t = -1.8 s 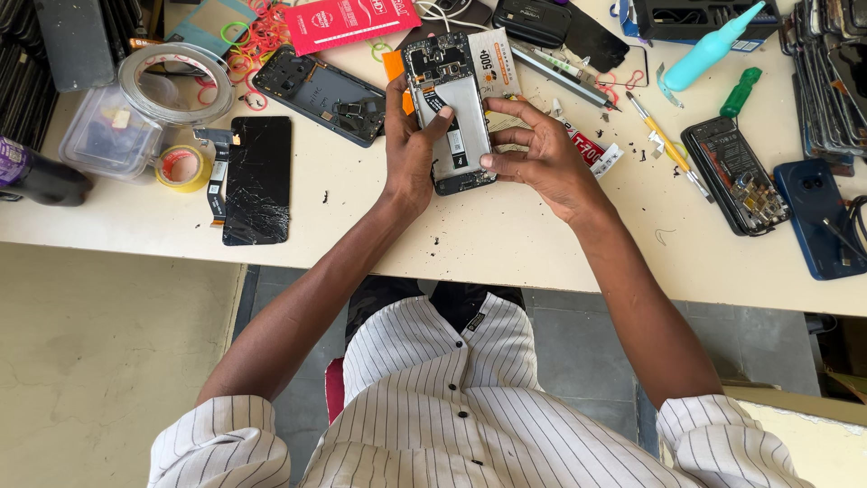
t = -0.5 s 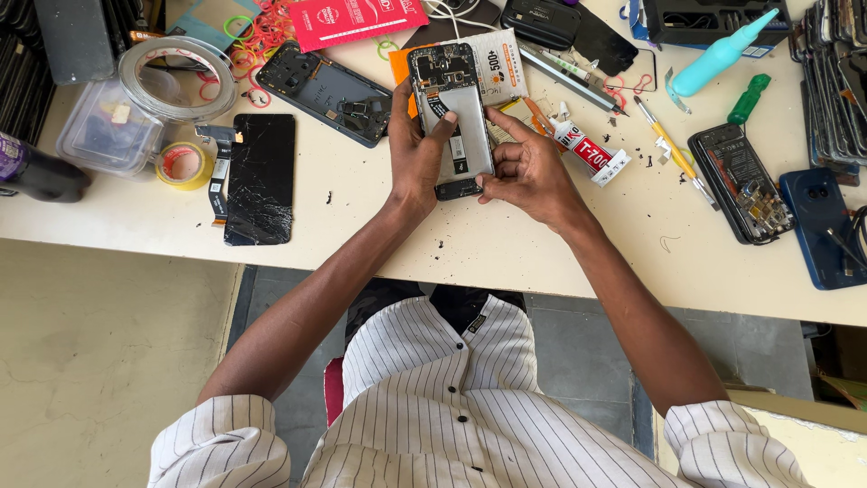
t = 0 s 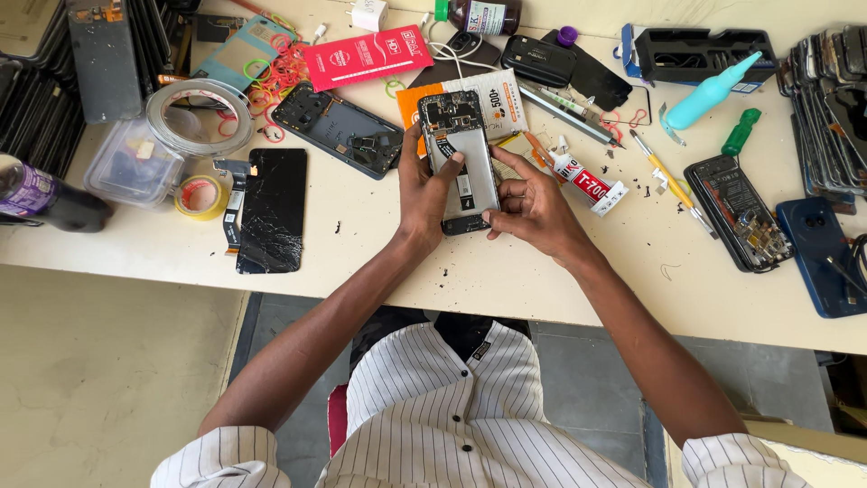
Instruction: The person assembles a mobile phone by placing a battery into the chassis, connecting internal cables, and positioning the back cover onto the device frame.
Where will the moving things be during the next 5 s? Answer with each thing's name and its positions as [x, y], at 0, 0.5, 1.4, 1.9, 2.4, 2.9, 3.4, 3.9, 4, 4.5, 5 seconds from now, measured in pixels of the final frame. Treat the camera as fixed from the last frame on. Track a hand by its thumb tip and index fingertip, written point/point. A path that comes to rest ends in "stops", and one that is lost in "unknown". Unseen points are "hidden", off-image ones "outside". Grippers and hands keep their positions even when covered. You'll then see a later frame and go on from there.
open phone chassis: [459, 163] [456, 163] [458, 165] [480, 169] [459, 153] [448, 158] [469, 169] [473, 168] [473, 168] [476, 169] [451, 157]
red and white glue tube: [589, 184] [589, 184] [584, 167] [556, 167] [529, 158] [527, 150] [540, 157] [533, 165] [527, 170] [524, 175] [529, 152]
left hand: [459, 161]/[425, 124] [452, 152]/[429, 123] [454, 156]/[439, 141] [474, 157]/[471, 119] [451, 147]/[444, 108] [443, 148]/[434, 130] [462, 155]/[468, 126] [463, 158]/[472, 127] [464, 156]/[471, 124] [464, 160]/[459, 119] [442, 142]/[442, 123]
right hand: [484, 216]/[489, 147] [481, 218]/[487, 149] [577, 163]/[593, 140] [542, 185]/[549, 155] [529, 164]/[518, 150] [549, 152]/[538, 131] [562, 136]/[566, 126] [549, 144]/[546, 126] [539, 152]/[536, 130] [528, 170]/[517, 152] [536, 162]/[536, 133]

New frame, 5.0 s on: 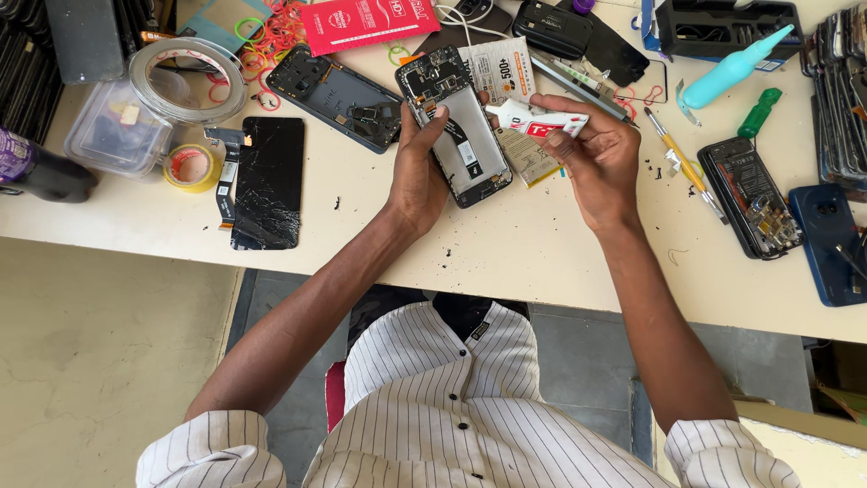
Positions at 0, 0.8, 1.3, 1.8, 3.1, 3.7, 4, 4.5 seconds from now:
open phone chassis: [454, 127] [471, 134] [473, 133] [477, 137] [484, 142] stops
left hand: [444, 110]/[445, 89] [422, 104]/[454, 98] [423, 106]/[458, 99] [424, 102]/[478, 90] [434, 107]/[489, 99] [438, 111]/[492, 101] [436, 108]/[495, 98] [436, 108]/[487, 99]
right hand: [545, 135]/[546, 103] [542, 127]/[541, 103] [545, 123]/[547, 99] [539, 134]/[545, 106] [541, 132]/[546, 107] [571, 138]/[559, 107] [575, 140]/[558, 109] [576, 144]/[556, 112]

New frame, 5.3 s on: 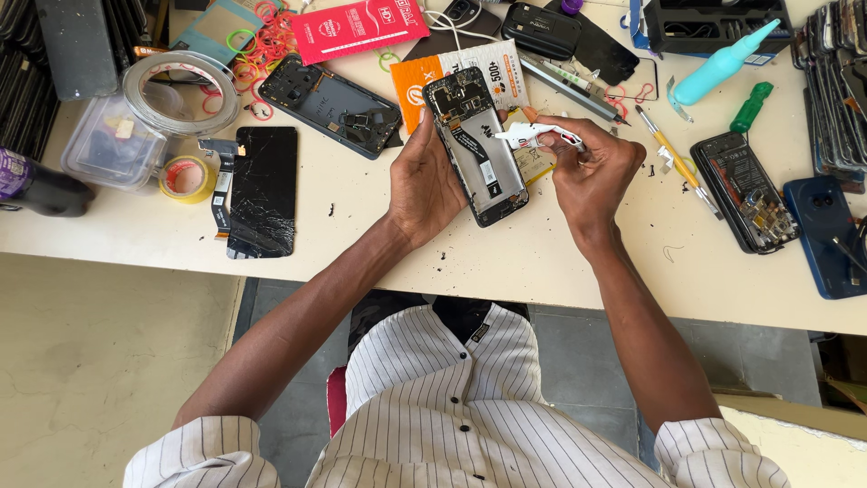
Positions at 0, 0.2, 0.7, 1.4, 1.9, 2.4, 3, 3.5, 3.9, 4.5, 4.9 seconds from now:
open phone chassis: [475, 146] [473, 145] [472, 145] [467, 142] [465, 141] [460, 137] [456, 135] [452, 133] [451, 132] [449, 133] [478, 143]
red and white glue tube: [539, 134] [537, 134] [538, 137] [533, 144] [534, 144] [533, 147] [533, 149] [533, 154] [535, 154] [538, 133] [510, 142]
left hand: [421, 113]/[472, 103] [419, 113]/[470, 99] [415, 111]/[468, 97] [409, 110]/[464, 95] [407, 110]/[462, 92] [397, 107]/[458, 90] [394, 109]/[451, 89] [390, 106]/[450, 88] [387, 108]/[448, 88] [382, 108]/[447, 90] [410, 113]/[472, 104]
right hand: [564, 146]/[543, 114] [565, 147]/[544, 116] [566, 145]/[544, 115] [562, 154]/[540, 124] [563, 156]/[538, 123] [563, 160]/[541, 126] [562, 159]/[539, 126] [562, 164]/[538, 134] [562, 157]/[539, 129] [538, 133]/[539, 115] [536, 148]/[515, 121]

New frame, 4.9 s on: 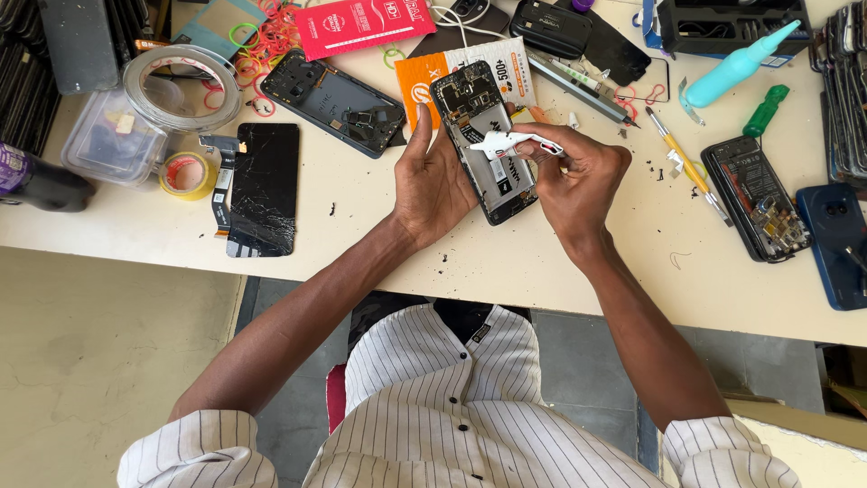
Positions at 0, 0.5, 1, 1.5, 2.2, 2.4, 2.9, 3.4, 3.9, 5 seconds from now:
open phone chassis: [485, 142] [481, 141] [479, 140] [478, 141] [473, 137] [472, 136] [469, 135] [456, 133] stops
red and white glue tube: [518, 142] [514, 146] [516, 147] [516, 152] [513, 156] [512, 160] [513, 165] [505, 172] [507, 175] [530, 147]
left hand: [417, 111]/[480, 102] [412, 107]/[479, 96] [409, 107]/[478, 93] [408, 107]/[477, 95] [398, 104]/[481, 93] [399, 106]/[479, 95] [396, 108]/[469, 93] [386, 107]/[461, 91] [378, 108]/[455, 89] [385, 103]/[459, 87]
right hand: [543, 148]/[523, 121] [546, 153]/[522, 126] [549, 154]/[523, 126] [549, 159]/[521, 131] [548, 164]/[522, 136] [544, 163]/[521, 136] [550, 169]/[523, 141] [540, 174]/[514, 149] [542, 177]/[516, 151] [527, 171]/[526, 121]

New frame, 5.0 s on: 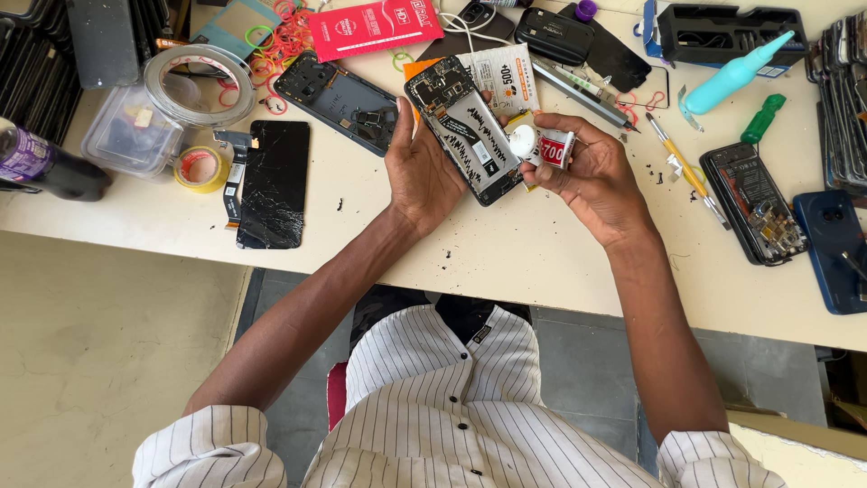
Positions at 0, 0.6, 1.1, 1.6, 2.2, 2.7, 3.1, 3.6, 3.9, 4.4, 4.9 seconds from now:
open phone chassis: [465, 130] [475, 140] [455, 135] [451, 137] [453, 137] [459, 139] [469, 143] [487, 149] [475, 142] stops
red and white glue tube: [542, 145] [582, 138] [608, 151] [616, 165] stops
yellow-edged phone battery: [528, 149] [528, 149] [528, 149] [528, 149] [525, 156] [572, 137] [564, 132] [555, 141] [572, 130] [561, 129] [560, 125]
left hand: [398, 104]/[470, 90] [409, 103]/[478, 92] [398, 102]/[457, 83] [402, 104]/[454, 89] [412, 108]/[457, 96] [410, 105]/[462, 88] [418, 104]/[478, 91] [435, 111]/[477, 103] [420, 107]/[468, 98] stops
right hand: [537, 171]/[536, 123] [555, 145]/[577, 120] [588, 163]/[613, 146] [597, 162]/[587, 141] [520, 179]/[546, 134] [610, 106]/[574, 107] [552, 142]/[554, 107] [568, 110]/[548, 111] [574, 118]/[556, 96] [562, 126]/[546, 100] [600, 99]/[545, 88]

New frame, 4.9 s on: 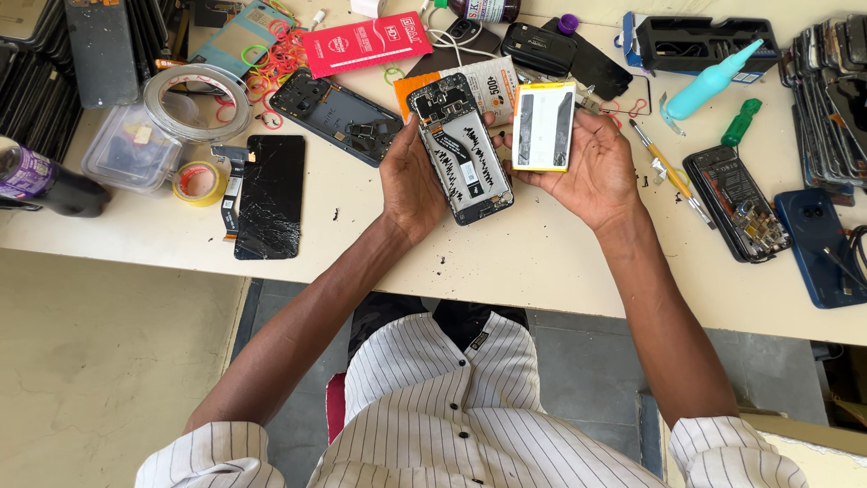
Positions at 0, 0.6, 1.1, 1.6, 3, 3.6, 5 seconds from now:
open phone chassis: [461, 149] [460, 146] [461, 142] [461, 149] [478, 147] [477, 152] [488, 167]
yellow-edged phone battery: [543, 126] [538, 121] [544, 124] [496, 151] [485, 164] [481, 170] [485, 189]
left hand: [409, 117]/[463, 103] [412, 118]/[461, 108] [413, 120]/[456, 112] [419, 118]/[460, 105] [476, 156]/[461, 111] [474, 155]/[455, 112] [519, 174]/[495, 123]
right hand: [583, 105]/[531, 97] [571, 115]/[534, 104] [576, 124]/[534, 104] [480, 175]/[496, 138] [531, 131]/[513, 114] [497, 175]/[500, 136] [523, 147]/[521, 120]

